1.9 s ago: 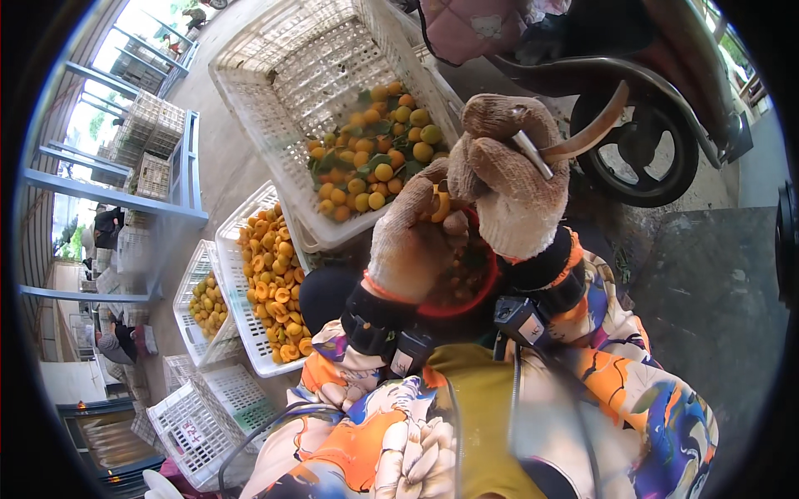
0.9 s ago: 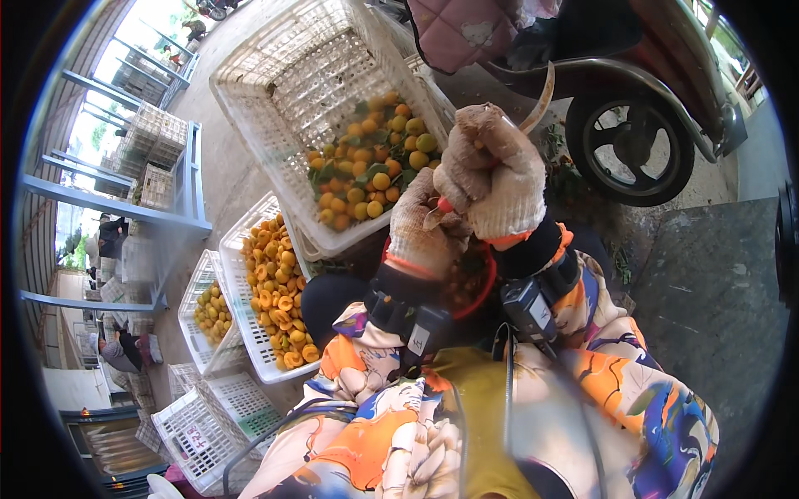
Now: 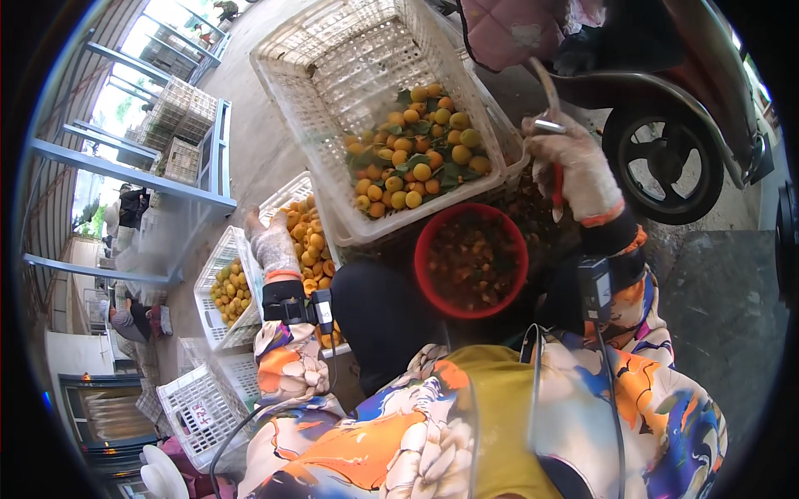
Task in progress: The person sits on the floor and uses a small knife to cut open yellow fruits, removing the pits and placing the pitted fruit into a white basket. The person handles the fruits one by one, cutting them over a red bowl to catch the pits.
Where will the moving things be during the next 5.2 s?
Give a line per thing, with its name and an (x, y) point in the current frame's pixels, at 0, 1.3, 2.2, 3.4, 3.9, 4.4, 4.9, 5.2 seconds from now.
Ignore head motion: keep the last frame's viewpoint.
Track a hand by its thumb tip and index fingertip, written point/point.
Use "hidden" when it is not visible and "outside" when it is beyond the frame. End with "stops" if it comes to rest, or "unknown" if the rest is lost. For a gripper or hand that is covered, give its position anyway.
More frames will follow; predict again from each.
curved knife with red handle: (553, 126) (535, 114) (500, 140) (484, 155) (492, 168) (467, 182) (470, 181) (470, 189)
yellow apricot: hidden (415, 145) (445, 196) (455, 166) (441, 165) (454, 170) (457, 166) (461, 171)
left hand: (274, 213)/(255, 206) (404, 143)/(411, 127) (429, 180)/(452, 164) (460, 185)/(446, 140) (430, 178)/(443, 139) (453, 186)/(459, 140) (460, 187)/(452, 138) (461, 186)/(466, 143)
right hand: (534, 143)/(527, 126) (527, 134)/(516, 121) (499, 156)/(489, 157) (479, 171)/(463, 180) (481, 199)/(479, 199) (469, 205)/(475, 198) (475, 194)/(479, 192) (472, 200)/(483, 198)

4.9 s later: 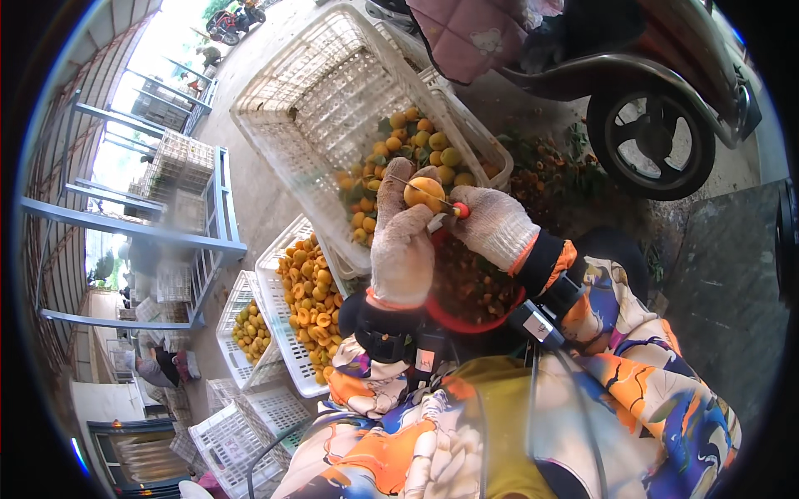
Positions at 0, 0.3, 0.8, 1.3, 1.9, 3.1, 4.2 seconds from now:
curved knife with red handle: (446, 203) (448, 211) (445, 209) (439, 208) (449, 212) (470, 206) (539, 152)
yellow apricot: (423, 196) (428, 200) (424, 203) (419, 203) (431, 201) (353, 262) (467, 230)
left hand: (428, 216)/(415, 169) (430, 215)/(430, 171) (430, 209)/(423, 173) (434, 215)/(418, 179) (440, 218)/(427, 178) (324, 254)/(332, 250) (469, 211)/(469, 184)
right hand: (452, 216)/(458, 213) (451, 221)/(463, 216) (452, 216)/(458, 213) (452, 217)/(457, 214) (451, 217)/(450, 202) (445, 228)/(441, 215) (466, 171)/(461, 142)

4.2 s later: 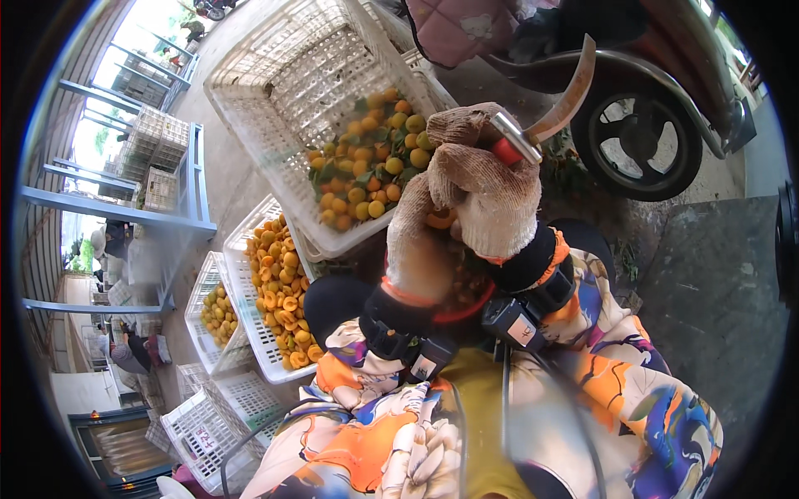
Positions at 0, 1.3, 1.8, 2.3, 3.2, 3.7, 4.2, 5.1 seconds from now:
curved knife with red handle: (523, 138) (490, 105) (468, 119) (456, 125) (433, 166) (432, 194) (425, 200) (431, 206)
yellow apricot: (439, 217) (314, 218) hidden hidden hidden hidden hidden hidden
yellow apricot: hidden hidden hidden hidden (378, 202) (380, 218) (398, 208) (377, 186)
left hand: (443, 197)/(444, 169) (301, 200)/(307, 193) (343, 183)/(338, 175) (368, 162)/(356, 151) (368, 219)/(383, 177) (366, 236)/(380, 190) (392, 224)/(399, 181) (358, 191)/(378, 164)
right hand: (443, 153)/(440, 122) (475, 129)/(468, 116) (458, 138)/(449, 124) (452, 140)/(443, 131) (429, 194)/(420, 185) (429, 216)/(429, 215) (421, 221)/(422, 220) (443, 224)/(429, 239)

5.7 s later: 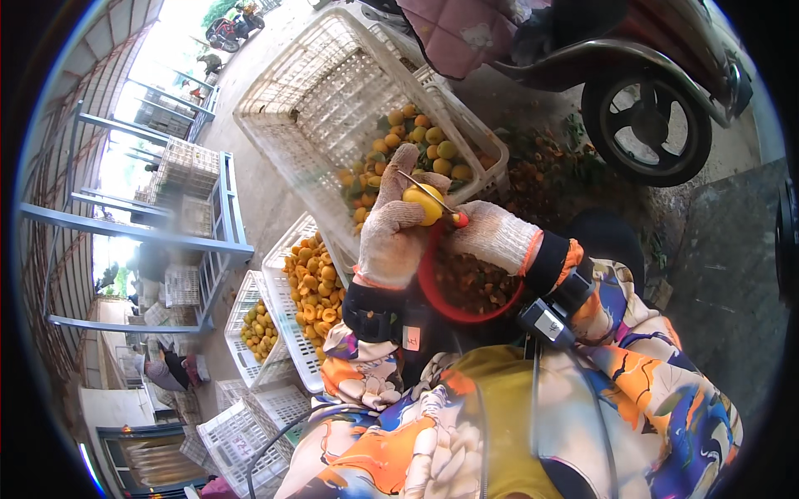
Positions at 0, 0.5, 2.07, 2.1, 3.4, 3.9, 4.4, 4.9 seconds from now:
left hand: (413, 216)/(416, 153) (421, 224)/(423, 174) (434, 223)/(417, 178) (429, 223)/(411, 178) (425, 217)/(423, 187) (446, 224)/(417, 183) (437, 225)/(412, 191) (443, 231)/(429, 195)
right hand: (445, 242)/(445, 234) (437, 242)/(441, 238) (440, 236)/(446, 230) (439, 236)/(444, 230) (447, 227)/(446, 207) (449, 226)/(447, 222) (450, 235)/(448, 230) (437, 229)/(430, 207)

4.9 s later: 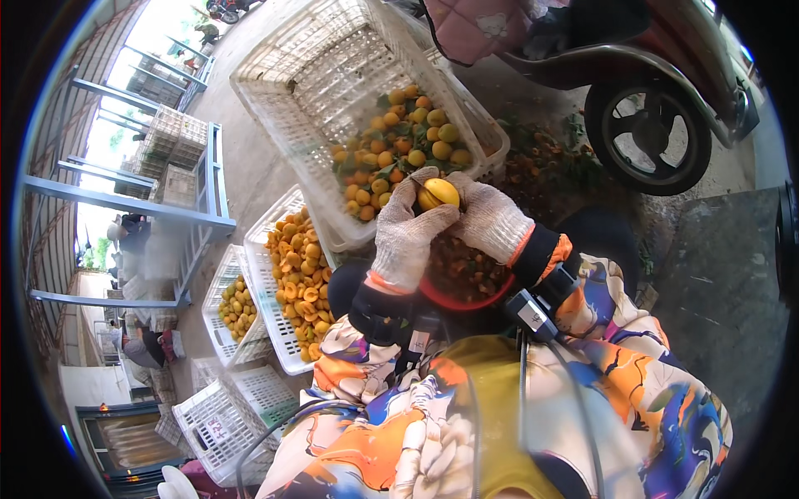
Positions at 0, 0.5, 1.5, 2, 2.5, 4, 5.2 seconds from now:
curved knife with red handle: (449, 206) (455, 206) (503, 132) (552, 130) (562, 146) (588, 125) (606, 141)
yellow apricot: (438, 196) (446, 198) (415, 203) (467, 204) (476, 206) (494, 197) (503, 202)
left hand: (453, 212)/(440, 173) (439, 210)/(441, 184) (391, 196)/(406, 180) (463, 188)/(477, 174) (494, 200)/(484, 171) (477, 167)/(504, 173) (477, 168)/(499, 162)
right hand: (442, 209)/(437, 187) (450, 241)/(440, 228) (485, 138)/(470, 134) (511, 133)/(511, 112) (515, 144)/(518, 123) (543, 115)/(537, 130) (531, 133)/(533, 128)

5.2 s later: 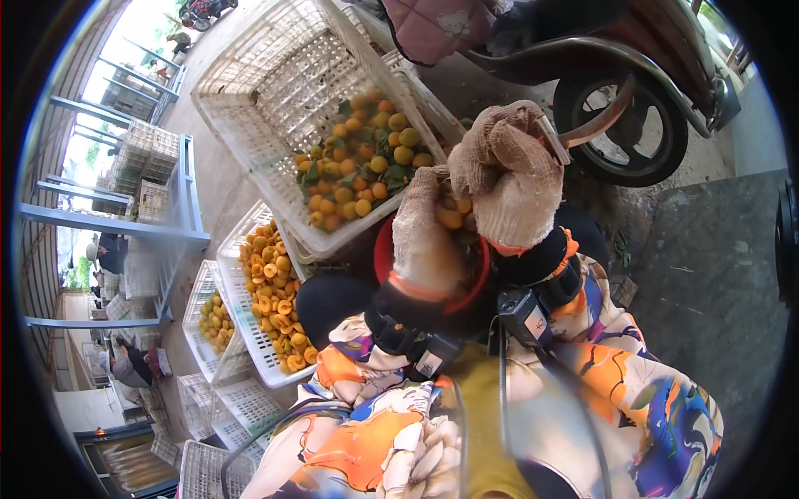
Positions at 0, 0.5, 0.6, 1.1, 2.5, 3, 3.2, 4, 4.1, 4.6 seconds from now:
curved knife with red handle: (556, 141) (527, 169) (517, 157) (525, 131) (518, 134) (497, 133) (507, 131) (411, 171) (426, 159) (522, 156)
yellow apricot: (453, 211) (448, 227) (447, 227) (443, 217) (443, 222) (430, 224) (420, 207) (400, 211) (402, 209) (429, 213)
left hand: (423, 179)/(447, 170) (424, 197)/(431, 173) (414, 196)/(425, 175) (417, 183)/(438, 181) (462, 226)/(443, 175) (424, 204)/(446, 187) (404, 185)/(421, 172) (387, 190)/(407, 173) (378, 189)/(407, 177) (423, 198)/(440, 176)
right hand: (472, 140)/(474, 135) (447, 171)/(454, 163) (454, 156)/(459, 153) (483, 124)/(482, 142) (470, 135)/(471, 151) (458, 131)/(464, 150) (462, 132)/(458, 139) (412, 189)/(405, 175) (417, 178)/(410, 163) (446, 163)/(454, 136)

